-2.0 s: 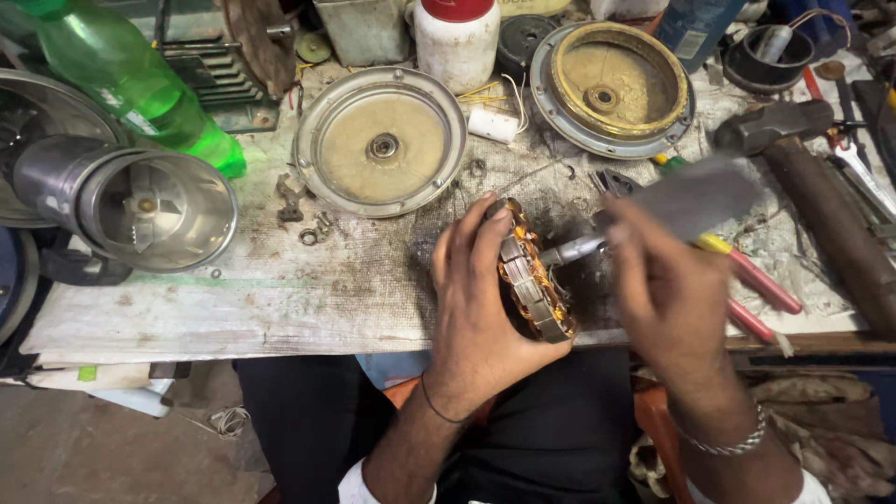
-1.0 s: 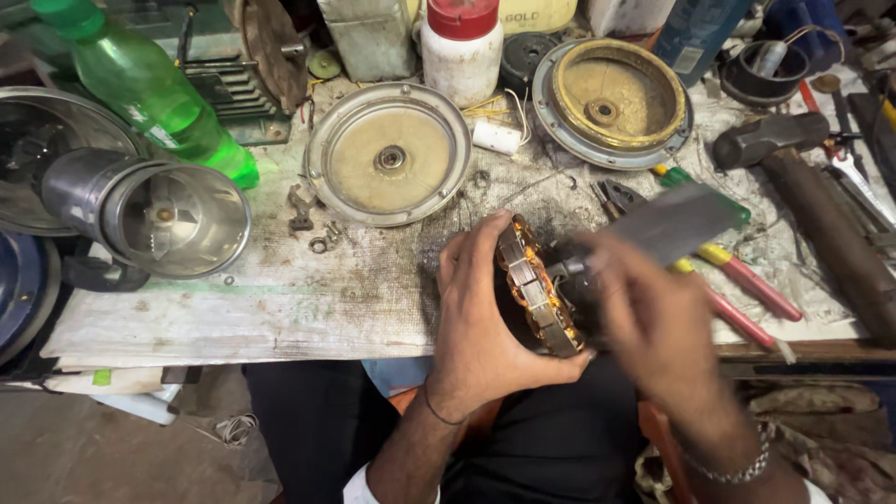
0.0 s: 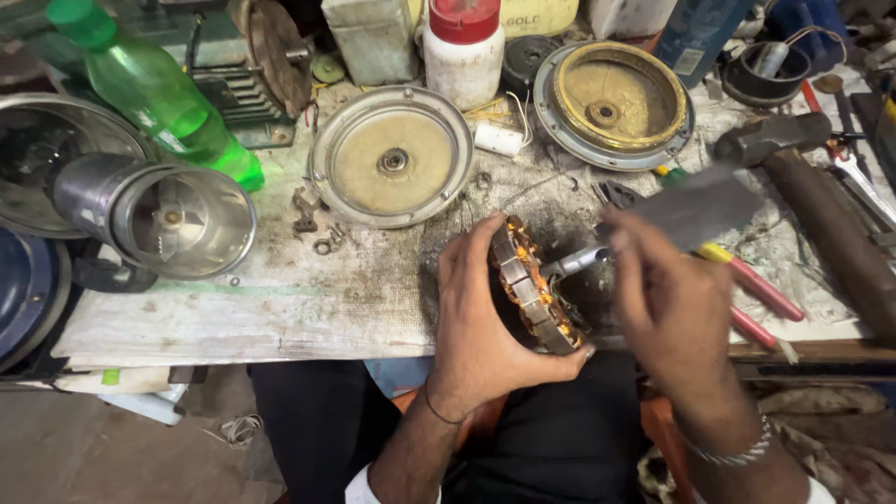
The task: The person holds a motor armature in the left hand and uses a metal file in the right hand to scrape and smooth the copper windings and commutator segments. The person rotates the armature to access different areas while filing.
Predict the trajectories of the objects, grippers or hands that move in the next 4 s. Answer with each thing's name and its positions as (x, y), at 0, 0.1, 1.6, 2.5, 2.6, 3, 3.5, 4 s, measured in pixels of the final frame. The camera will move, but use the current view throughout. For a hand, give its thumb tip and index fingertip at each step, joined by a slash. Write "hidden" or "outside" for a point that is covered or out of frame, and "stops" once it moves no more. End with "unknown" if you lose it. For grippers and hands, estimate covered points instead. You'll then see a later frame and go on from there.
flat dark gray abrasive strip (file): (682, 216) (695, 217) (692, 221) (704, 216) (623, 241) (636, 231) (633, 229) (625, 236)
left hand: (582, 347)/(497, 216) (584, 347)/(500, 216) (580, 355)/(499, 218) (579, 357)/(496, 215) (578, 356)/(498, 216) (577, 355)/(494, 215) (578, 356)/(512, 227) (577, 360)/(494, 224)
right hand: (605, 258)/(588, 234) (629, 248)/(615, 219) (618, 242)/(611, 214) (627, 235)/(617, 210) (580, 274)/(561, 244) (585, 279)/(566, 241) (578, 270)/(563, 240) (573, 288)/(555, 254)

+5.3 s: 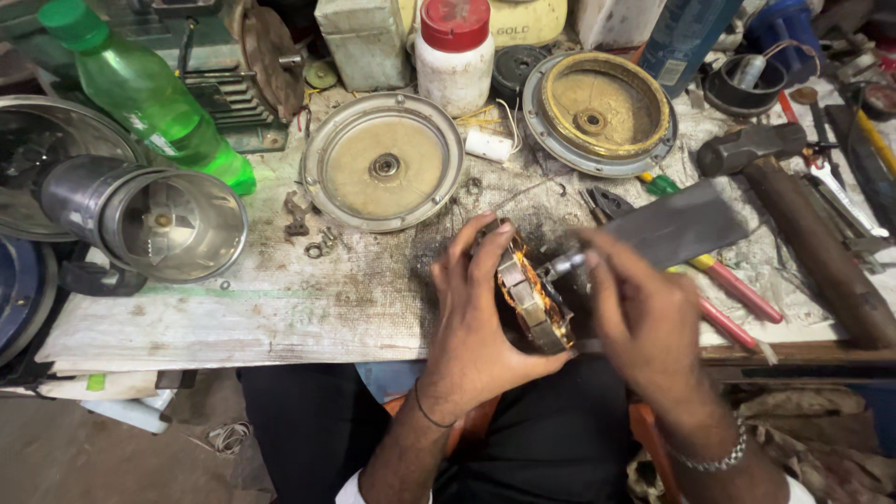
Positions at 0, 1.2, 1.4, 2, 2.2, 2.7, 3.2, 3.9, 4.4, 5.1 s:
flat dark gray abrasive strip (file): (666, 230) (653, 236) (689, 230) (706, 224) (632, 233) (638, 241) (640, 248) (668, 223) (607, 238) (604, 240)
left hand: (567, 352)/(503, 228) (564, 351)/(502, 227) (564, 350)/(493, 228) (566, 364)/(494, 227) (571, 364)/(494, 228) (568, 367)/(505, 233) (571, 371)/(505, 235) (570, 362)/(489, 228) (570, 359)/(483, 225) (569, 353)/(479, 222)
right hand: (594, 257)/(581, 226) (588, 262)/(573, 232) (604, 243)/(598, 215) (608, 257)/(598, 228) (576, 282)/(559, 258) (582, 276)/(566, 260) (581, 285)/(562, 264) (596, 265)/(596, 227) (577, 284)/(566, 251) (562, 289)/(545, 250)

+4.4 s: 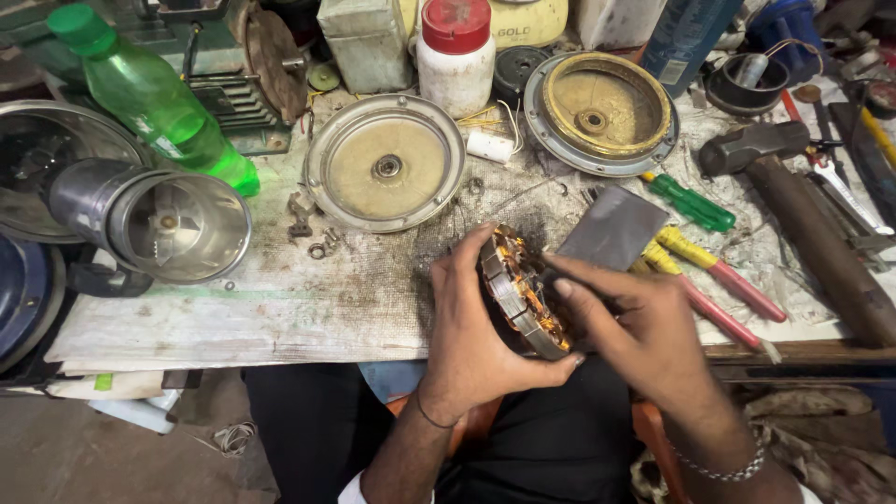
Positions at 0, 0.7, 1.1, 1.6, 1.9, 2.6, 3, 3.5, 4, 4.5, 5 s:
flat dark gray abrasive strip (file): (609, 238) (606, 240) (623, 230) (659, 227) (637, 236) (635, 239) (624, 239) (675, 225) (614, 242) (681, 219) (630, 239)
left hand: (572, 359)/(485, 225) (571, 353)/(481, 223) (574, 358)/(485, 219) (578, 350)/(492, 220) (572, 361)/(487, 225) (576, 361)/(496, 220) (572, 361)/(494, 224) (582, 359)/(503, 219) (571, 359)/(491, 222) (573, 358)/(493, 220) (580, 361)/(509, 230)
right hand: (579, 284)/(569, 251) (564, 289)/(547, 250) (579, 278)/(565, 242) (602, 258)/(591, 226) (594, 273)/(584, 232) (590, 271)/(579, 235) (579, 279)/(568, 244) (618, 245)/(607, 217) (575, 282)/(565, 250) (620, 247)/(614, 214) (584, 272)/(568, 240)

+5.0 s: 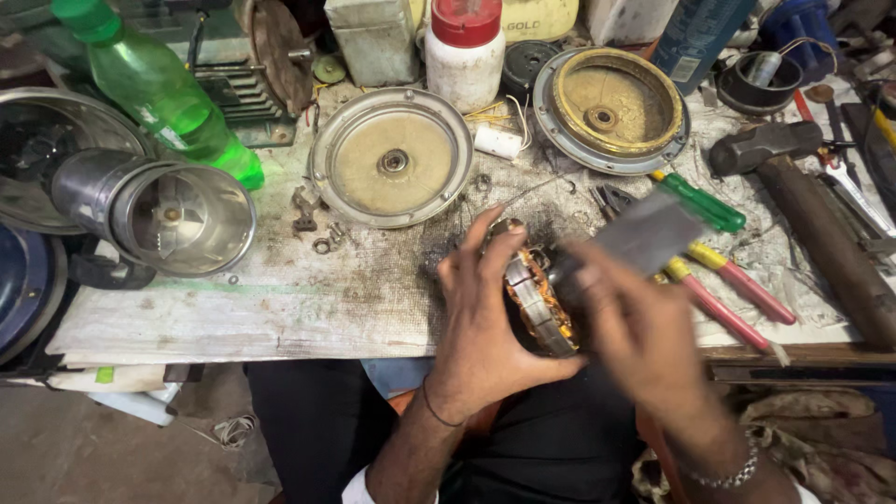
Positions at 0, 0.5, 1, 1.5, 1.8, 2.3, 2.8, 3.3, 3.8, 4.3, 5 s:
flat dark gray abrasive strip (file): (637, 238) (665, 226) (622, 245) (677, 223) (655, 226) (622, 253) (679, 236) (629, 241) (668, 240) (665, 231) (710, 237)
left hand: (584, 360)/(516, 228) (572, 350)/(507, 224) (565, 350)/(501, 222) (572, 349)/(500, 225) (573, 352)/(501, 229) (565, 355)/(518, 238) (565, 355)/(515, 234) (572, 362)/(494, 224) (579, 369)/(506, 222) (579, 360)/(507, 228) (581, 360)/(511, 233)
right hand: (589, 271)/(574, 239) (602, 255)/(593, 222) (571, 285)/(557, 248) (606, 250)/(601, 214) (593, 271)/(584, 235) (570, 292)/(562, 254) (607, 258)/(602, 222) (579, 290)/(568, 246) (607, 273)/(602, 235) (605, 277)/(595, 238) (624, 260)/(621, 225)

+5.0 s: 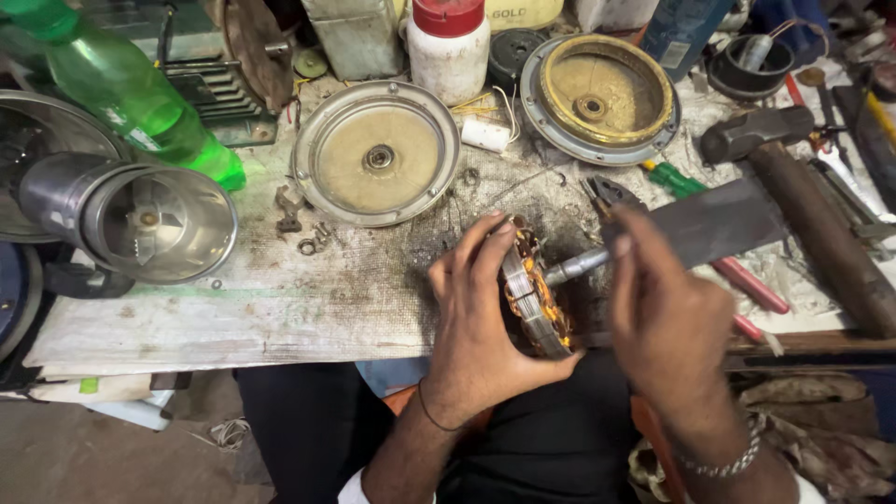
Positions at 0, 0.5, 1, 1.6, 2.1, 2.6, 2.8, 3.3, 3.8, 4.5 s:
flat dark gray abrasive strip (file): (703, 225) (664, 223) (623, 243) (618, 238) (640, 237) (691, 231) (680, 225) (638, 228) (618, 237) (616, 240)
left hand: (576, 353)/(502, 228) (574, 351)/(500, 225) (567, 352)/(512, 232) (567, 337)/(502, 225) (560, 341)/(497, 227) (569, 359)/(494, 219) (568, 356)/(493, 220) (570, 357)/(511, 229) (560, 348)/(500, 226) (560, 358)/(488, 220)
right hand: (617, 252)/(613, 216) (602, 258)/(595, 232) (575, 277)/(565, 239) (566, 280)/(558, 242) (582, 270)/(572, 230) (614, 252)/(607, 221) (610, 256)/(603, 230) (591, 276)/(577, 253) (568, 288)/(558, 252) (566, 298)/(550, 251)

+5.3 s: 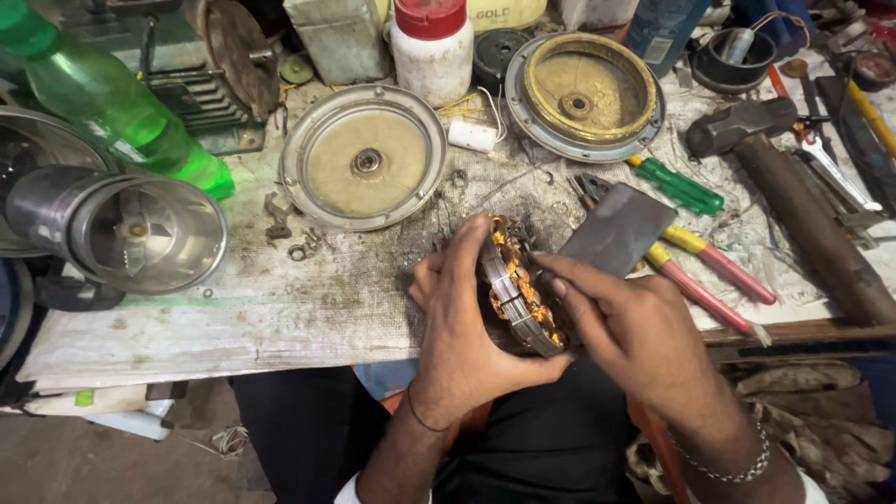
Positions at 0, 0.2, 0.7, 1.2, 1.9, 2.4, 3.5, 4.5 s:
flat dark gray abrasive strip (file): (612, 234) (657, 223) (680, 209) (611, 231) (707, 220) (611, 226) (611, 240) (647, 233)
right hand: (565, 297)/(547, 256) (590, 255)/(581, 211) (607, 246)/(601, 209) (562, 287)/(543, 247) (622, 247)/(615, 213) (570, 288)/(549, 260) (565, 291)/(552, 262) (593, 268)/(582, 243)

